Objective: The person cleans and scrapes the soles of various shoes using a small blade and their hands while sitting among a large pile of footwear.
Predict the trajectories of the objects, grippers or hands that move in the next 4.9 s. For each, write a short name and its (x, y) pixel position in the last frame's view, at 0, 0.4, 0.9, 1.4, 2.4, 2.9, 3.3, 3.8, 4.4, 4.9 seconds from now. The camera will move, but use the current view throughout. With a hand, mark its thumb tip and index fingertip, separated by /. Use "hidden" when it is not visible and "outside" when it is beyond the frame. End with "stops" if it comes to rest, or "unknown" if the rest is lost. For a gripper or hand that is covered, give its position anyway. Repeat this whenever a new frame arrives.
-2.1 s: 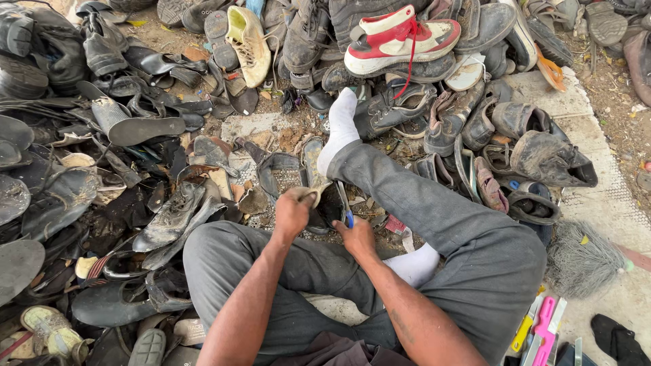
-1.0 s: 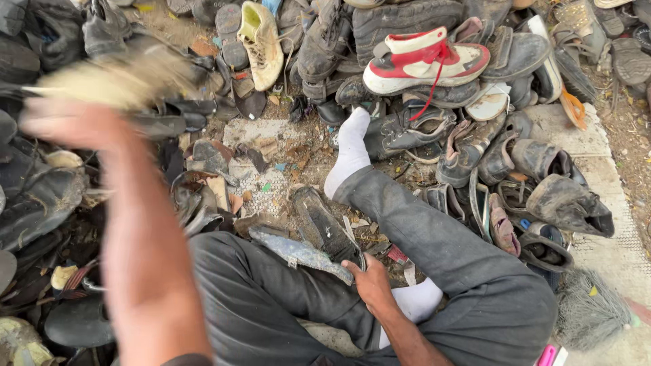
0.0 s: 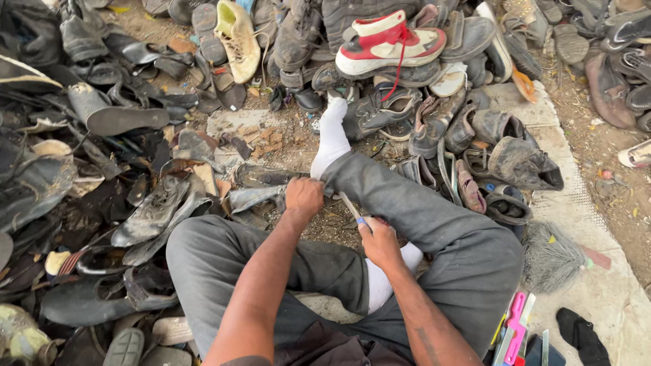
blue-handled knife: (356, 215) (349, 210) (329, 192) (323, 192) (315, 201) (315, 219) (325, 212) (313, 208) (302, 180) (292, 173)
dusty gray shoe upper: (256, 198) (254, 202) (254, 201) (253, 204) (264, 197) (268, 193) (274, 186) (277, 181) (271, 177) (260, 175)
left hand: (318, 188)/(319, 192) (319, 201)/(315, 202) (316, 200)/(313, 201) (313, 192)/(312, 190) (290, 177)/(291, 176) (280, 169)/(280, 166) (280, 165)/(281, 164) (282, 161)/(283, 160) (266, 160)/(268, 160) (246, 156)/(248, 154)
right hand: (361, 224)/(361, 223) (352, 213)/(353, 209) (336, 196)/(338, 197) (327, 196)/(327, 199) (316, 211)/(316, 210) (314, 229)/(319, 218) (327, 222)/(328, 221) (311, 214)/(312, 216) (301, 195)/(302, 199) (292, 185)/(293, 191)

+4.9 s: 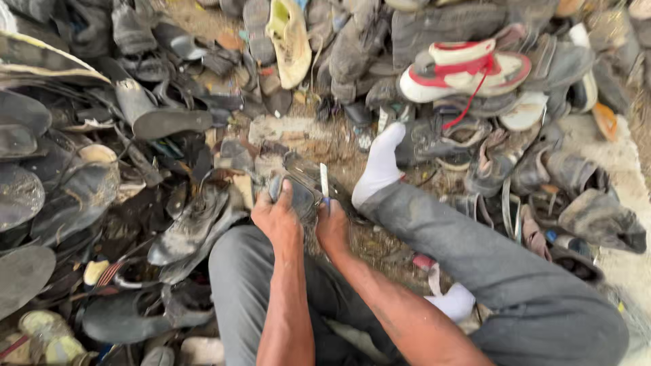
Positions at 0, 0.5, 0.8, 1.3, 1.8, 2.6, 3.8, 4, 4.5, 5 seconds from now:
blue-handled knife: (325, 193) (338, 237) (346, 256) (355, 248) (331, 210) (351, 258) (351, 267) stops
black shoe sole: (310, 181) (310, 181) (310, 181) (338, 210) (313, 211) (328, 207) (318, 225) (288, 199) (289, 200) (297, 204)
dusty gray shoe upper: (295, 198) (195, 162) (189, 165) (226, 175) (229, 179) (234, 163) (297, 167) (327, 178) stops
left hand: (285, 183)/(287, 180) (164, 134)/(157, 141) (273, 177)/(267, 151) (297, 199)/(294, 202) (302, 196)/(298, 196) (322, 192)/(314, 189) (276, 182)/(276, 177) (248, 165)/(247, 162) (272, 174)/(279, 164) (269, 164)/(275, 161)
right hand: (325, 207)/(325, 213) (339, 248)/(344, 250) (348, 262)/(351, 265) (356, 259)/(359, 266) (331, 221)/(331, 224) (355, 263)/(358, 258) (371, 209)/(365, 213) (396, 248)/(393, 258) (294, 216)/(296, 200) (330, 205)/(328, 199)

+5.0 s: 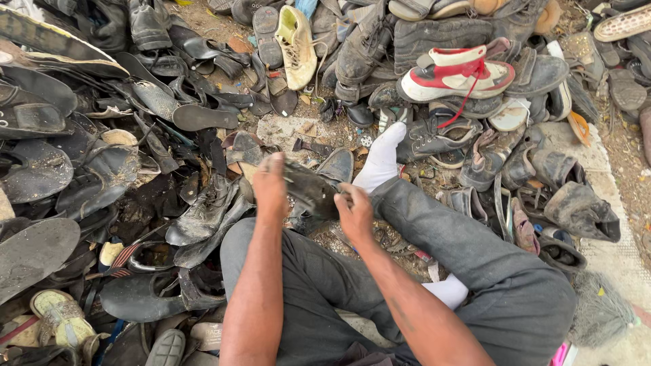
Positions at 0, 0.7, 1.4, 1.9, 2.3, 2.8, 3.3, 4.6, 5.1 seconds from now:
blue-handled knife: (359, 250) (359, 250) (359, 250) (359, 250) (359, 250) (357, 246) (383, 245) (462, 206) (399, 249)
black shoe sole: (309, 190) (312, 229) outside outside outside outside hidden hidden hidden
dusty gray shoe upper: (334, 169) (334, 169) (334, 169) (334, 169) (321, 177) hidden hidden hidden hidden
thin dark rubber strip: hidden hidden (353, 222) (356, 223) (361, 233) hidden hidden hidden hidden
teal flip-flop sole: (503, 200) (503, 200) (503, 200) (503, 200) (503, 200) (503, 200) (503, 200) (471, 188) (340, 209)
left hand: (283, 154)/(286, 153) (265, 212)/(260, 207) outside (203, 293)/(201, 282) (292, 192)/(290, 192) (127, 205)/(113, 205) (290, 214)/(284, 194) (343, 215)/(334, 214) (331, 204)/(328, 205)
right hand: (338, 194)/(335, 189) (345, 233)/(346, 222) (375, 228)/(375, 219) (374, 239)/(373, 231) (383, 243)/(383, 235) (364, 261)/(371, 253) (391, 253)/(394, 247) (458, 209)/(457, 198) (383, 246)/(385, 239)

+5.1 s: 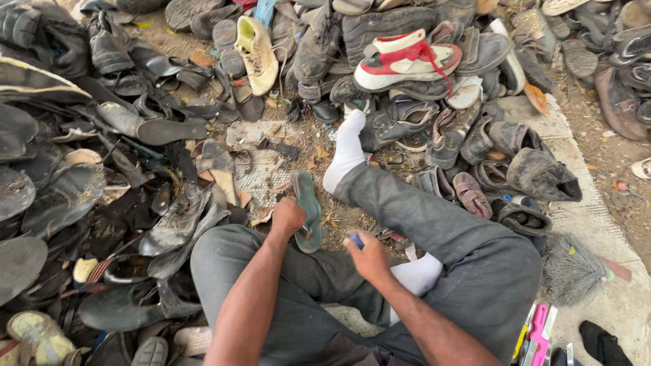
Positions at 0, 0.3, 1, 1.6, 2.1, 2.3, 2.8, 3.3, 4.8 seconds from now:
blue-handled knife: (355, 239) (352, 224) (342, 222) (335, 209) (339, 224) (330, 211) (339, 224) (310, 194) (308, 223)
teal flip-flop sole: (307, 211) (307, 212) (304, 218) (305, 213) (305, 212) (301, 209) (307, 212) (292, 213) (302, 208)
teal flip-flop strap: (304, 208) hidden hidden hidden hidden hidden hidden hidden (265, 198)
left hand: (299, 208)/(297, 209) (300, 208)/(296, 208) (326, 219)/(321, 216) (320, 210)/(314, 208) (316, 210)/(312, 208) (313, 212)/(310, 210) (302, 199)/(294, 197) (304, 204)/(300, 202) (254, 193)/(274, 203)
right hand: (345, 239)/(347, 232) (349, 231)/(348, 243) (342, 228)/(346, 226) (339, 216)/(342, 215) (341, 233)/(346, 236) (333, 222)/(338, 227) (339, 232)/(343, 236) (316, 201)/(311, 190) (315, 236)/(310, 225)

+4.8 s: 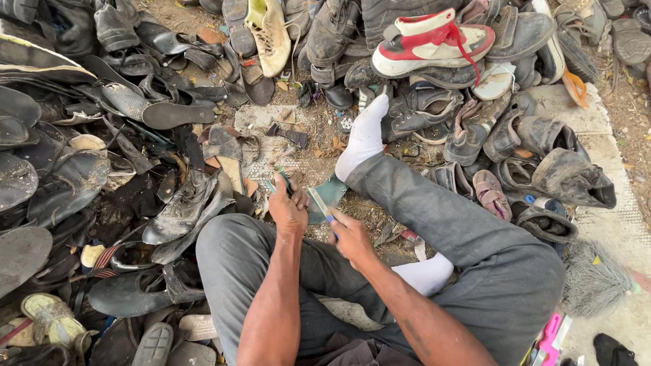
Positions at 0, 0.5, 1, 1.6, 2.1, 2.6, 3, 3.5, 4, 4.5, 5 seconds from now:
blue-handled knife: (327, 212) (319, 217) (317, 214) (358, 224) (369, 212) (371, 212) (373, 212) (363, 203) (460, 184) (561, 116) (347, 197)
teal flip-flop sole: (320, 199) (328, 195) (330, 196) (335, 204) (335, 204) (368, 235) (359, 255) hidden hidden hidden hidden
teal flip-flop strap: (283, 184) (288, 185) (290, 187) (149, 174) (78, 276) (172, 311) stops
small dark gray shoe: (546, 135) (546, 135) (546, 135) (546, 135) (546, 135) (546, 135) (546, 135) (546, 135) (546, 135) (559, 141) (349, 161)
left hand: (273, 175)/(292, 188) (274, 176)/(293, 198) (278, 179)/(295, 200) (174, 160)/(180, 162) (337, 213)/(318, 184) (339, 209)/(334, 221) (301, 204)/(306, 211) (177, 279)/(166, 281) (351, 195)/(341, 177) (354, 207)/(348, 196) (330, 168)/(340, 174)
right hand: (332, 225)/(328, 212) (324, 224)/(317, 210) (321, 221)/(316, 208) (356, 231)/(356, 228) (363, 223)/(364, 232) (356, 228)/(367, 229) (358, 229)/(370, 229) (357, 207)/(353, 213) (446, 189)/(449, 192) (546, 128)/(557, 136) (350, 198)/(347, 183)

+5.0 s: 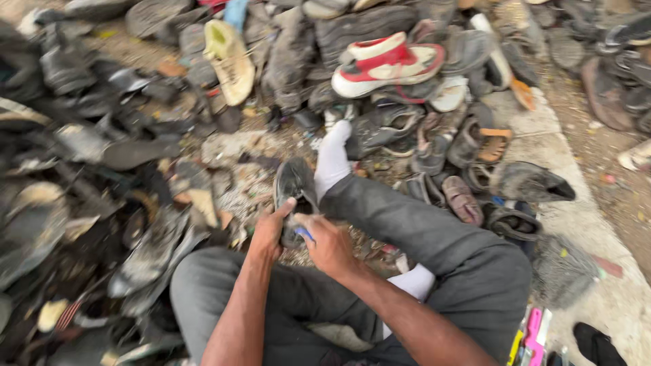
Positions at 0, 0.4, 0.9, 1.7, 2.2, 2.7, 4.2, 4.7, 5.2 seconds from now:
blue-handled knife: (301, 230) (355, 227) (328, 236) (303, 232) (301, 241) (298, 238) (311, 254) (318, 261) (328, 273)
small dark gray shoe: (296, 195) (290, 215) (277, 229) (278, 228) (277, 223) (279, 218) (295, 225) (298, 228) (308, 235)
left hand: (284, 200)/(296, 204) (291, 218)/(284, 224) (285, 240)/(272, 235) (288, 234)/(285, 236) (286, 237)/(284, 235) (286, 231)/(284, 225) (308, 236)/(302, 237) (314, 229)/(314, 236) (313, 222)/(316, 223)
right hand: (305, 229)/(299, 216) (345, 240)/(349, 240) (332, 246)/(329, 244) (309, 239)/(312, 239) (311, 252)/(310, 249) (307, 244)/(308, 239) (308, 255)/(314, 258) (317, 270)/(321, 281) (326, 285)/(321, 287)

